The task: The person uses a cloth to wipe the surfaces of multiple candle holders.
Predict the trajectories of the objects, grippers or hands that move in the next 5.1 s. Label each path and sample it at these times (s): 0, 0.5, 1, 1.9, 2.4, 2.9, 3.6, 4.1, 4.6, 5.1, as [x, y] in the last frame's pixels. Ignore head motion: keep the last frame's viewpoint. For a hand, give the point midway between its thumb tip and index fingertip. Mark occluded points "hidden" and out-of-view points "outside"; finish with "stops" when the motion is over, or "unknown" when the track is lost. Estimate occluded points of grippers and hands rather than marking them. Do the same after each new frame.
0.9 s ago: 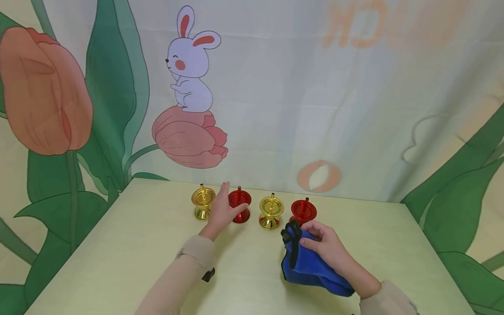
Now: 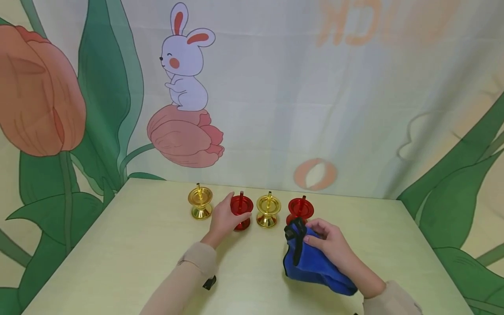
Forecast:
blue cloth with black trim: [312, 261] [307, 248] [294, 238] [270, 247] [278, 259] [276, 254] [289, 240] [283, 253] [288, 267] [289, 270]
red candle holder: [242, 211] [249, 236] [259, 250] [255, 249] [258, 250] [253, 242] [255, 241] [257, 243] [259, 251] [255, 251]
left hand: [243, 199] [253, 218] [266, 229] [262, 226] [266, 229] [264, 230] [261, 234] [264, 233] [265, 240] [265, 240]
right hand: [299, 225] [302, 216] [287, 213] [275, 223] [272, 223] [277, 221] [289, 209] [269, 220] [266, 225] [268, 228]

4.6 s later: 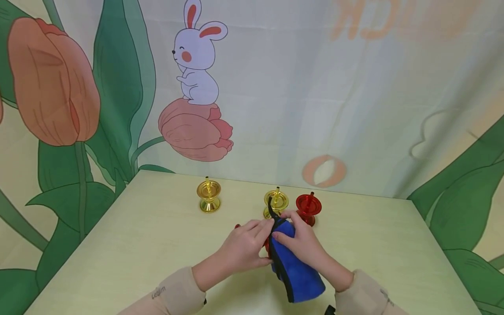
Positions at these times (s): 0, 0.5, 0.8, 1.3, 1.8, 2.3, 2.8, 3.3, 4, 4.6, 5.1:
red candle holder: [266, 245] [262, 246] [265, 245] [265, 241] [270, 243] [263, 241] [267, 240] [260, 246] [259, 252] [256, 243] [258, 241]
right hand: [274, 220] [276, 223] [277, 221] [280, 220] [279, 217] [279, 219] [279, 216] [278, 222] [275, 227] [288, 218] [280, 225]

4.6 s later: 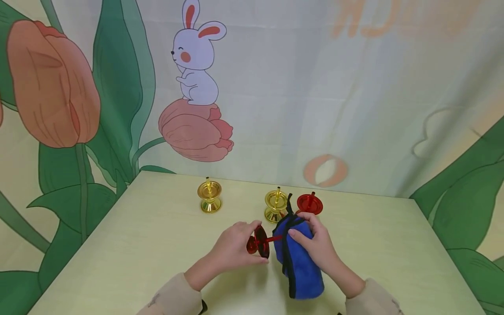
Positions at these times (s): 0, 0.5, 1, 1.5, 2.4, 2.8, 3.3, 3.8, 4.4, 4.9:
blue cloth with black trim: [298, 258] [291, 264] [287, 259] [285, 264] [289, 269] [287, 269] [287, 267] [286, 270] [284, 266] [286, 271]
right hand: [289, 218] [281, 225] [282, 223] [277, 228] [274, 229] [277, 225] [278, 224] [273, 229] [277, 223] [272, 229]

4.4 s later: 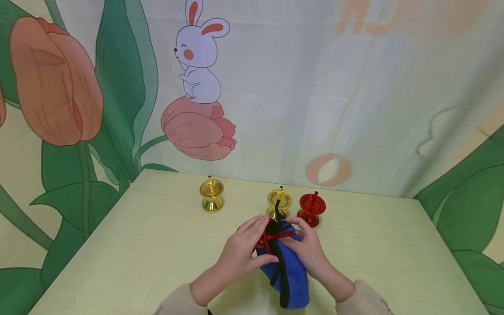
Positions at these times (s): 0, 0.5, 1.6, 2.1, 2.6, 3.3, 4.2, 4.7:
blue cloth with black trim: [287, 266] [288, 271] [290, 269] [295, 257] [285, 254] [269, 255] [276, 259] [278, 257]
red candle holder: [262, 242] [256, 252] [258, 251] [262, 250] [260, 235] [249, 225] [257, 237] [259, 234]
left hand: [273, 232] [269, 232] [272, 234] [268, 228] [258, 213] [249, 208] [255, 213] [250, 207]

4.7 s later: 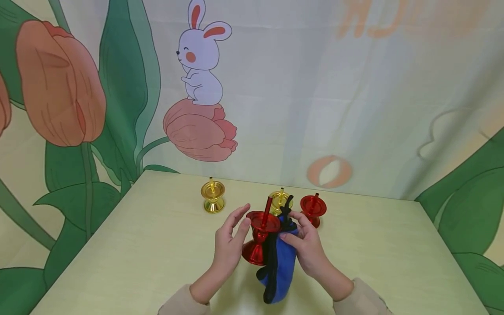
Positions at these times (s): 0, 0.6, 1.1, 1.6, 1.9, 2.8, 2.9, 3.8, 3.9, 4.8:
red candle holder: [260, 235] [261, 234] [267, 241] [266, 244] [266, 238] [266, 242] [268, 238] [266, 244] [266, 240] [265, 236]
left hand: [251, 208] [259, 214] [263, 222] [262, 219] [258, 215] [260, 217] [259, 217] [261, 221] [260, 220] [266, 219]

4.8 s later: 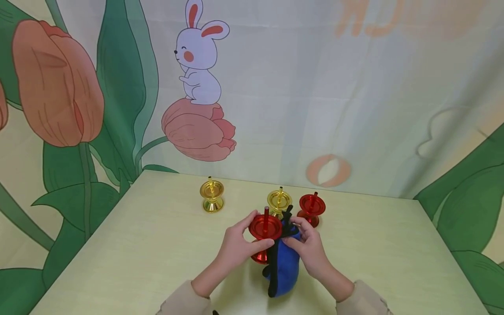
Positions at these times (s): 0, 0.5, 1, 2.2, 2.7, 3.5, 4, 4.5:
blue cloth with black trim: [283, 258] [290, 258] [295, 250] [298, 261] [298, 262] [302, 263] [305, 263] [311, 256]
red candle holder: [264, 235] [265, 243] [253, 219] [246, 201] stops
gold candle holder: [279, 204] [279, 204] [279, 204] [279, 204] [279, 204] [279, 204] [281, 205] [277, 215]
left hand: [265, 218] [265, 222] [250, 202] [247, 190] [247, 191] [281, 195] [279, 197] [276, 204]
right hand: [283, 223] [287, 224] [296, 220] [295, 228] [294, 230] [300, 231] [303, 232] [310, 225]

